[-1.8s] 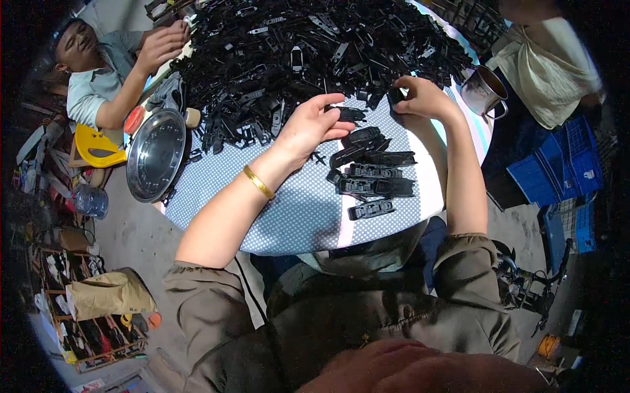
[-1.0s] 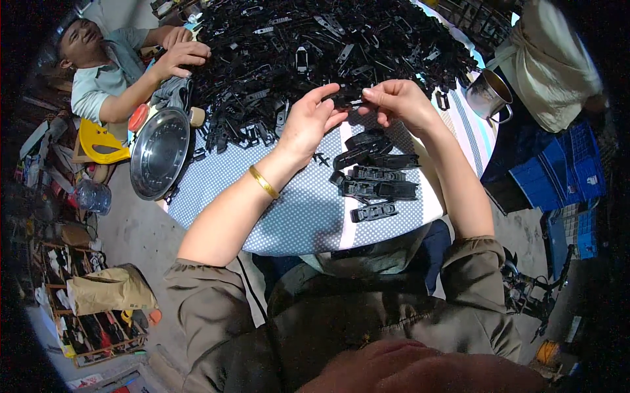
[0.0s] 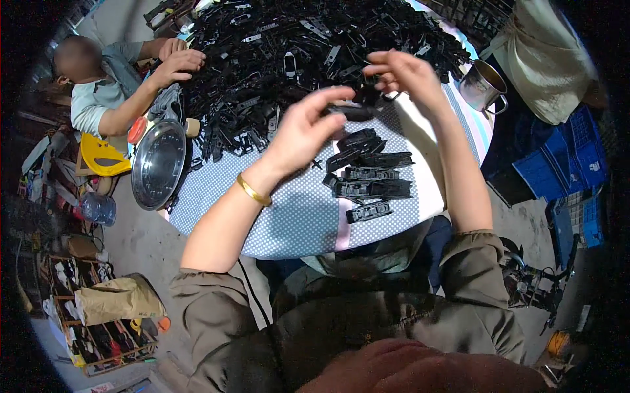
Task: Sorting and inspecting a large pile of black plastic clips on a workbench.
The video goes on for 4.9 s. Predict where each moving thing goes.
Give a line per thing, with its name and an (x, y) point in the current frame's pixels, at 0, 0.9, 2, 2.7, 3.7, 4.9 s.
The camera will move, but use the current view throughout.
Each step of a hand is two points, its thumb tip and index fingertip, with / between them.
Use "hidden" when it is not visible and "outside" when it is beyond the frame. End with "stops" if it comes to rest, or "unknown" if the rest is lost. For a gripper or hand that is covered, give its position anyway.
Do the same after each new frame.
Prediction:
black plastic clip: hidden hidden (349, 123) (332, 95) (336, 96) (337, 100)
left hand: (344, 118)/(349, 94) (316, 100)/(321, 77) (350, 128)/(353, 117) (320, 100)/(324, 85) (323, 94)/(324, 80) (327, 103)/(331, 88)
right hand: (383, 58)/(372, 61) (385, 103)/(375, 93) (316, 48)/(313, 46) (350, 86)/(349, 90) (392, 75)/(397, 79) (344, 103)/(349, 92)

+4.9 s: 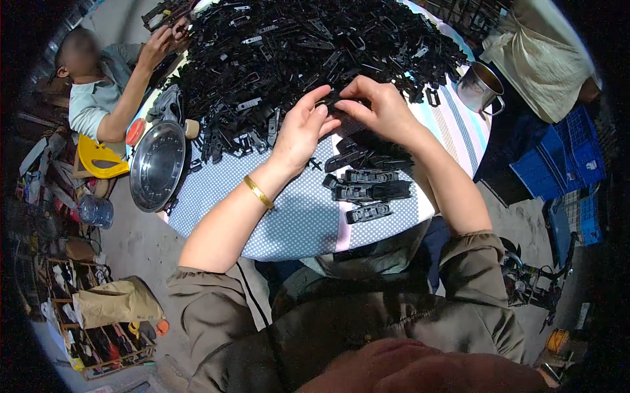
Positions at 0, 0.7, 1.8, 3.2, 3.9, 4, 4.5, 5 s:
left hand: (325, 106)/(328, 91) (336, 106)/(331, 85) (377, 185)/(386, 162) (338, 106)/(339, 99) (338, 118)/(331, 102) (335, 115)/(332, 99) (329, 111)/(329, 95) (330, 112)/(331, 95)
right hand: (341, 106)/(346, 94) (339, 102)/(349, 87) (308, 29)/(303, 12) (286, 35)/(267, 29) (346, 99)/(340, 89) (349, 103)/(343, 93) (355, 105)/(349, 96) (351, 113)/(345, 104)

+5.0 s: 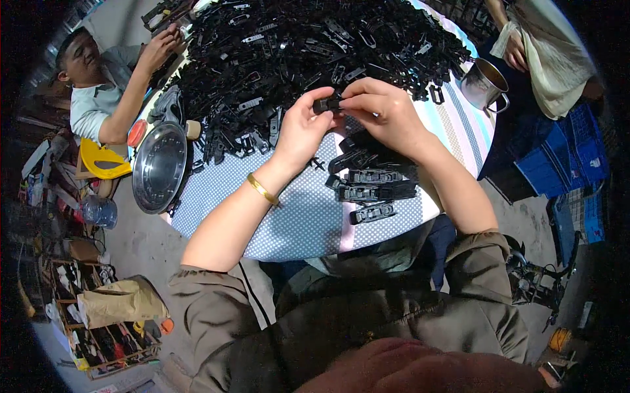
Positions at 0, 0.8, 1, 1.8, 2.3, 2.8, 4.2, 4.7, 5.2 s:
black plastic clip: (329, 103) (343, 101) (344, 101) (348, 103) (334, 102) hidden hidden hidden hidden
left hand: (332, 111)/(333, 93) (320, 99)/(331, 90) (321, 100)/(333, 91) (327, 102)/(338, 92) (333, 104)/(330, 82) (357, 135)/(368, 113) (384, 178)/(391, 146) (335, 115)/(335, 96) (306, 127)/(300, 97)
right hand: (353, 112)/(347, 103) (397, 92)/(414, 91) (402, 97)/(405, 81) (358, 113)/(353, 92) (348, 109)/(339, 93) (366, 52)/(362, 44) (356, 15)/(341, 3) (380, 73)/(377, 53) (378, 101)/(385, 93)

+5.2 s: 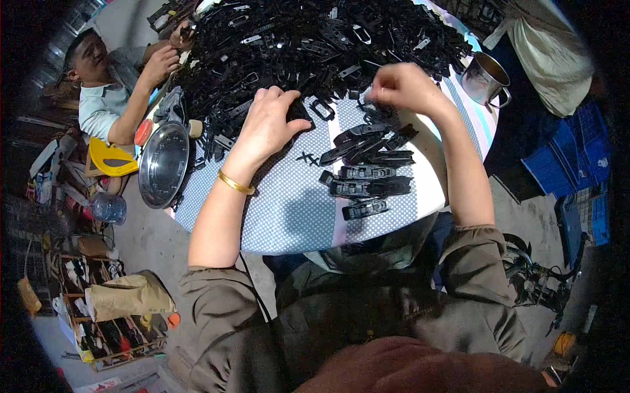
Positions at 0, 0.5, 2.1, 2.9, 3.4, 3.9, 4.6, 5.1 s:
black plastic clip: hidden hidden (319, 89) (325, 94) (328, 95) (327, 96) (380, 163) (380, 163)
left hand: (304, 124)/(298, 95) (304, 116)/(312, 107) (308, 83)/(306, 67) (306, 86)/(317, 79) (318, 93)/(320, 78) (326, 99)/(324, 71) (327, 98)/(334, 85) (309, 71)/(302, 68)
right hand: (375, 97)/(383, 89) (376, 117)/(381, 112) (344, 90)/(359, 83) (341, 99)/(331, 69) (339, 105)/(327, 79) (349, 98)/(338, 85) (369, 91)/(362, 80) (353, 80)/(349, 68)

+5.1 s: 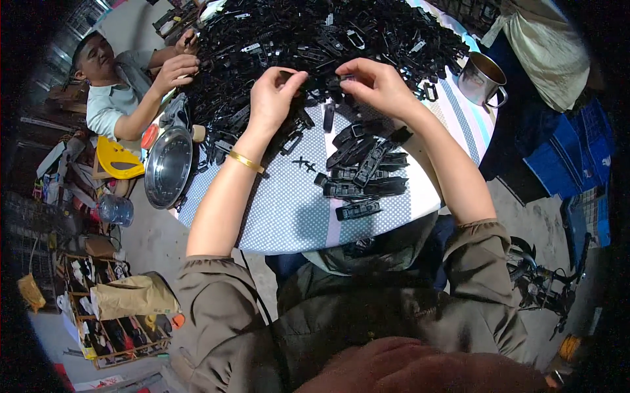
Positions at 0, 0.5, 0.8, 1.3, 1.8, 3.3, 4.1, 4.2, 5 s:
black plastic clip: (293, 83) (317, 100) (313, 94) (318, 100) (320, 102) (322, 101) (324, 93) (323, 92) hidden
black plastic loop frame: (329, 118) (329, 118) (329, 118) (329, 118) (329, 118) (328, 101) (330, 93) (329, 92) hidden
small slotted metal plate: (345, 78) (326, 91) (329, 89) (328, 98) hidden hidden hidden hidden hidden
left hand: (302, 78)/(297, 76) (311, 84)/(323, 81) (318, 102)/(315, 83) (323, 108)/(326, 87) (311, 93)/(319, 88) (309, 94)/(319, 91) (318, 94)/(323, 75) (320, 94)/(325, 75) (330, 100)/(338, 104)
right hand: (344, 85)/(340, 74) (336, 97)/(328, 80) (339, 95)/(335, 82) (336, 103)/(332, 89) (332, 110)/(326, 96) (335, 97)/(334, 91) (341, 96)/(336, 91) (343, 88)/(338, 86) (355, 91)/(370, 95)

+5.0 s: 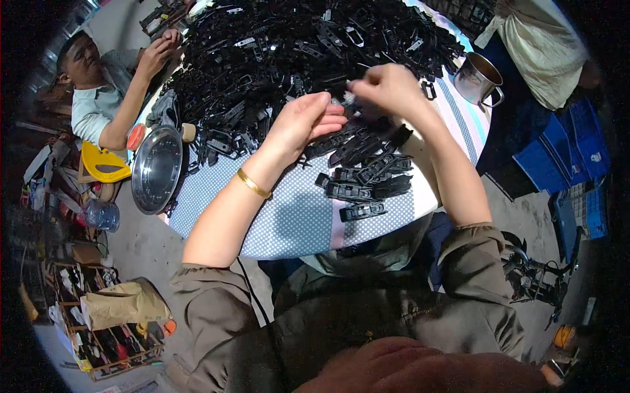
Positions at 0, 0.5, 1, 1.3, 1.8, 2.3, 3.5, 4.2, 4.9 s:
black plastic clip: hidden (320, 105) (342, 120) (340, 123) (350, 124) (349, 121) (326, 103) (330, 102) (334, 103)
left hand: (328, 97)/(335, 101) (316, 97)/(324, 93) (336, 130)/(346, 114) (341, 129)/(348, 116) (346, 126)/(351, 116) (347, 126)/(354, 115) (316, 96)/(332, 85) (311, 95)/(323, 87) (313, 94)/(329, 90)
right hand: (354, 88)/(368, 92) (424, 45)/(427, 44) (407, 51)/(415, 50) (386, 14)/(384, 8) outside outside (338, 110)/(329, 99) (388, 97)/(393, 89) (364, 72)/(365, 73)

